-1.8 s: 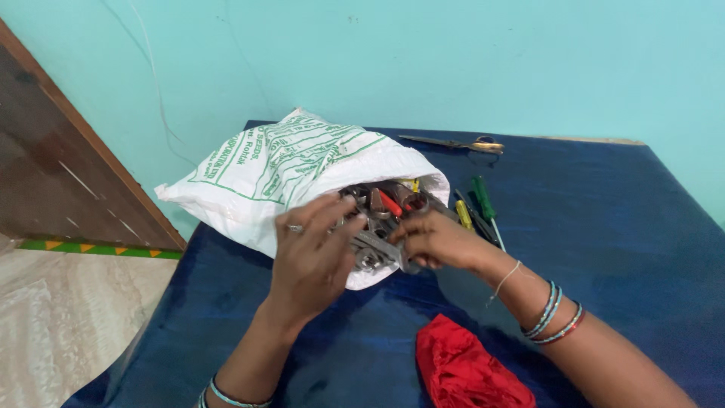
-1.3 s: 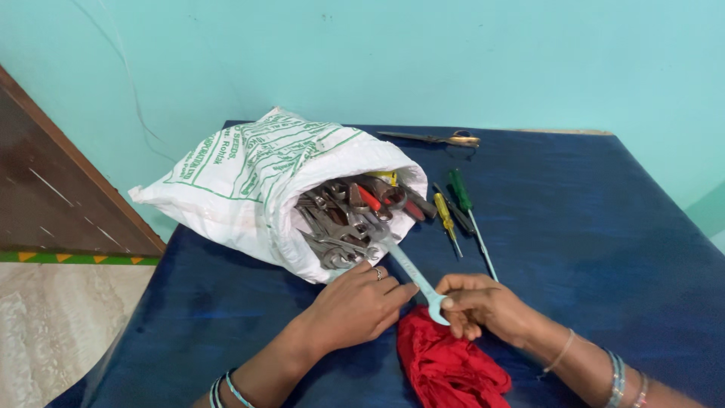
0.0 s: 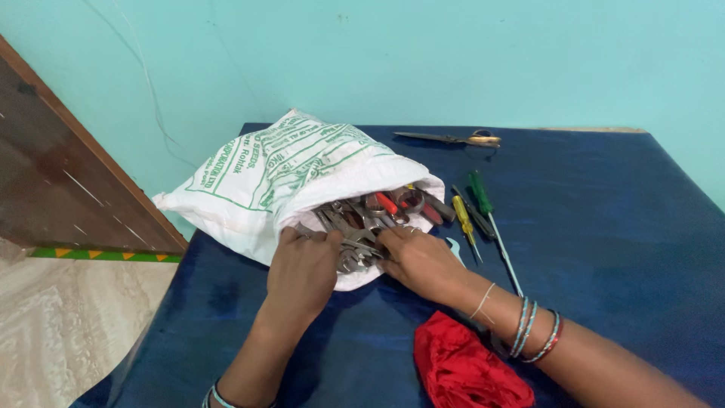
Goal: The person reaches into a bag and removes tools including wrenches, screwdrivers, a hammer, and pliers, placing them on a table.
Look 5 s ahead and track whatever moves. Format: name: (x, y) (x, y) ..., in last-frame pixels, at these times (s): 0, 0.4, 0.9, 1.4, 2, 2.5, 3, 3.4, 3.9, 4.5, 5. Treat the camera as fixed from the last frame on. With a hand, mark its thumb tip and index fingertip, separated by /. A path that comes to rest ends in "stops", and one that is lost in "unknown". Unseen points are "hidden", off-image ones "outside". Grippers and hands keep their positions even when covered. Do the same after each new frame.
small silver wrench: (379, 236) (411, 238) (468, 288) (468, 299) stops
long rust-spotted wrench: hidden hidden hidden (343, 232) (400, 309) (496, 297) (502, 299) stops
bunch of green, yellow and black screwdrivers: (477, 215) (477, 215) (477, 215) (477, 215) (477, 215) (477, 215) (477, 215) (482, 210) (517, 205) (522, 212) (522, 212)
red cloth: (467, 367) (467, 367) (467, 367) (445, 379) (442, 373) stops
left hand: (329, 247)/(334, 248) (331, 253)/(334, 257) (349, 272)/(342, 253) (359, 258)/(349, 252) (451, 371)/(451, 367) (442, 337)/(453, 324) (439, 335)/(447, 321) (389, 262)/(395, 249) (312, 222)/(318, 206) (301, 230)/(310, 203) (299, 234)/(312, 208)
right hand: (381, 266)/(384, 246) (428, 252)/(416, 238) (481, 307)/(473, 300) (447, 369)/(427, 340) (422, 308)/(395, 279) (483, 295)/(473, 257) (503, 289)/(494, 260) (473, 231)/(468, 210) (511, 224)/(502, 205) (360, 242)/(349, 224) (336, 228)/(330, 214)

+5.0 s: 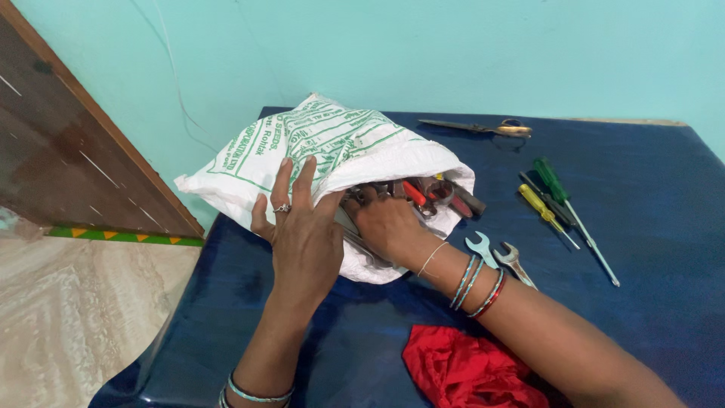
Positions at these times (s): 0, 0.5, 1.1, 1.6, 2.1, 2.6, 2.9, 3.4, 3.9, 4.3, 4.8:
white sack with green print: (326, 170) (327, 172) (345, 178) (345, 178) (331, 176) (333, 163) (332, 158) (332, 153) (323, 157) (322, 165) (319, 164)
silver open-ended wrench: hidden (365, 231) (566, 271) (572, 290) (550, 269) stops
slim silver wrench: hidden hidden hidden hidden hidden hidden hidden hidden hidden (364, 200) (498, 232)
left hand: (328, 222)/(342, 195) (341, 226)/(352, 193) (459, 330)/(467, 309) (370, 226)/(381, 205) (332, 222)/(351, 183) (320, 224)/(345, 188) (315, 227)/(341, 185) (322, 228)/(346, 190) (324, 226)/(344, 183) (325, 224)/(347, 187) (326, 226)/(348, 189)
right hand: (361, 217)/(354, 202) (369, 246)/(359, 221) (558, 285)/(555, 256) (541, 284)/(535, 256) (455, 265)/(452, 238) (393, 215)/(377, 191) (351, 194)/(347, 181) (327, 183)/(322, 170) (326, 196)/(324, 186) (381, 220)/(376, 210) (527, 242)/(528, 251)

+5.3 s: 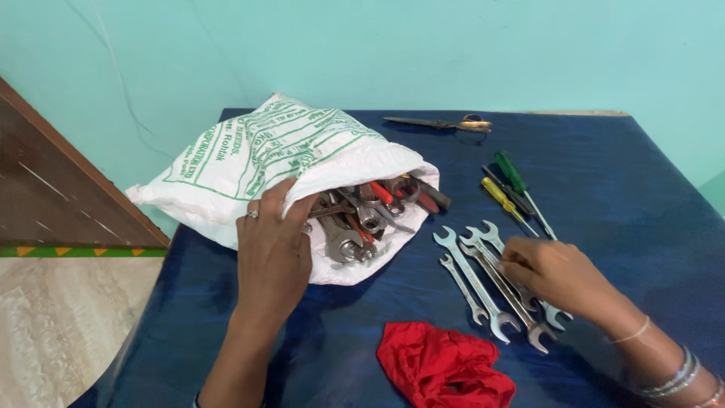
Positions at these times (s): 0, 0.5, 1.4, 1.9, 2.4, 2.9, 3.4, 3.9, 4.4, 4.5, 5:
dark ring spanner: hidden hidden hidden (335, 201) (427, 217) (518, 230) (499, 278) (484, 266) stops
dull grey wrench: hidden hidden hidden hidden hidden hidden hidden hidden (337, 229) (355, 249) (525, 261)
left hand: (295, 233)/(314, 190) (295, 237)/(313, 191) (294, 236)/(308, 189) (295, 232)/(312, 192) (298, 238)/(315, 192) (413, 316)/(436, 285) (415, 323)/(431, 301) (425, 315)/(418, 303) (416, 307)/(407, 301) (417, 310)/(409, 303) (417, 319)/(419, 303)
right hand: (497, 265)/(507, 265) (350, 230)/(343, 205) (302, 227)/(291, 206) (328, 209)/(325, 198) (481, 190)/(459, 195) (581, 236)/(556, 231) (519, 299)/(507, 272) (343, 235)/(333, 218) (351, 239)/(356, 230) (377, 256)/(381, 250) (543, 279)/(545, 292)

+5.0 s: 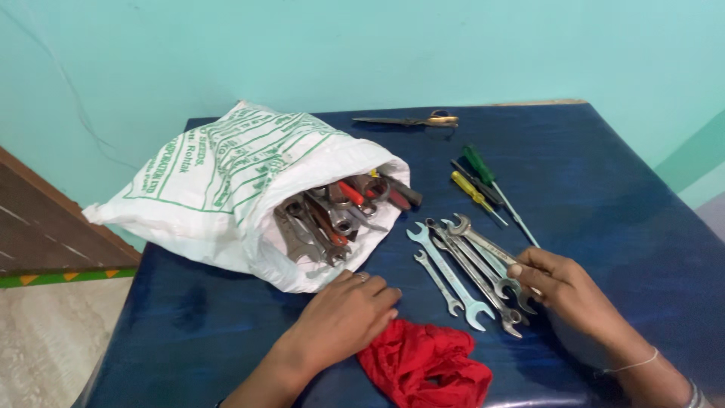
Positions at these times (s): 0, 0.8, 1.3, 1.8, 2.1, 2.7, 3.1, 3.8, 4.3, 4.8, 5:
dull grey wrench: (494, 250) (494, 266) stops
pair of silver and rusty wrenches: hidden hidden hidden hidden hidden hidden hidden (396, 266) (404, 285) (451, 229) (472, 236)
left hand: (392, 317)/(393, 300) (276, 244)/(287, 205) (266, 242)/(271, 202) (266, 244)/(268, 203) (268, 243)/(269, 205) (268, 246)/(272, 209) (273, 245)/(275, 213) (372, 286)/(377, 253) (378, 292)/(388, 269) (395, 300)/(396, 290) (400, 302)/(402, 291)
right hand: (511, 267)/(514, 280) (382, 263)/(385, 249) (311, 265)/(302, 245) (314, 247)/(313, 221) (305, 245)/(309, 219) (299, 254)/(295, 225) (309, 251)/(313, 228) (395, 274)/(394, 279) (396, 279)/(387, 288) (444, 234)/(455, 241) (475, 240)/(478, 243)

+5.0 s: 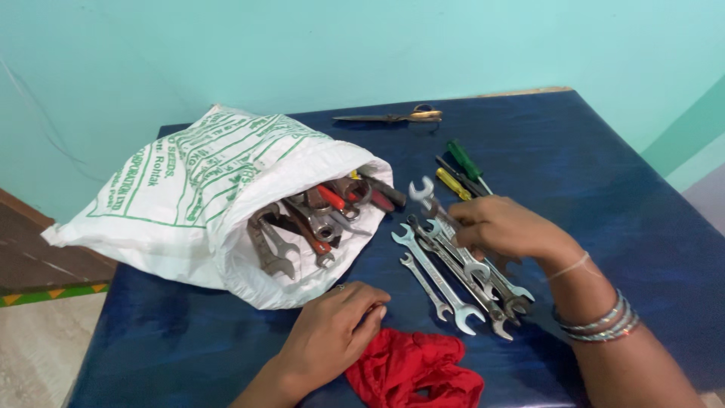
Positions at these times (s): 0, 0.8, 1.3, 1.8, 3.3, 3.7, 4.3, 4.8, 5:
pair of silver and rusty wrenches: (455, 235) (455, 251) (440, 251) stops
rusty brown wrench: hidden hidden hidden hidden (409, 217) (466, 258) (439, 272) (453, 247) (453, 247)
left hand: (382, 311)/(384, 299) (389, 326)/(396, 288) (387, 330)/(395, 300) (392, 339)/(397, 315) (387, 340)/(388, 323) (381, 335)/(385, 312) (374, 314)/(376, 297) (243, 249)/(249, 224) (224, 242)/(235, 226)
right hand: (458, 239)/(462, 242) (455, 230)/(458, 227) (445, 217)/(447, 210) (360, 261)/(359, 254) (427, 177)/(430, 185) (450, 213)/(450, 220) (409, 230)/(404, 219) (300, 249)/(286, 237) (283, 243)/(281, 231)

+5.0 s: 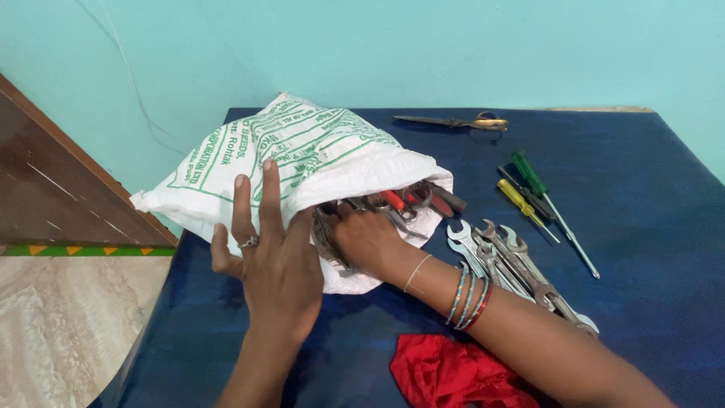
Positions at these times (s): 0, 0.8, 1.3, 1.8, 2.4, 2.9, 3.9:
white sack with green print: (294, 176) (297, 175) (290, 179) (290, 179) (287, 180) (286, 184) (317, 182)
large tarnished steel wrench: hidden hidden hidden hidden hidden (383, 253) (509, 279)
left hand: (300, 227)/(310, 213) (309, 226)/(317, 205) (309, 234)/(319, 212) (311, 238)/(322, 208) (315, 238)/(325, 207) (316, 243)/(329, 206) (388, 268)/(407, 246)
right hand: (341, 235)/(340, 223) (333, 242)/(345, 223) (337, 253)/(350, 241) (326, 234)/(330, 213) (295, 218)/(293, 176) (417, 281)/(405, 262) (542, 311)/(546, 283)

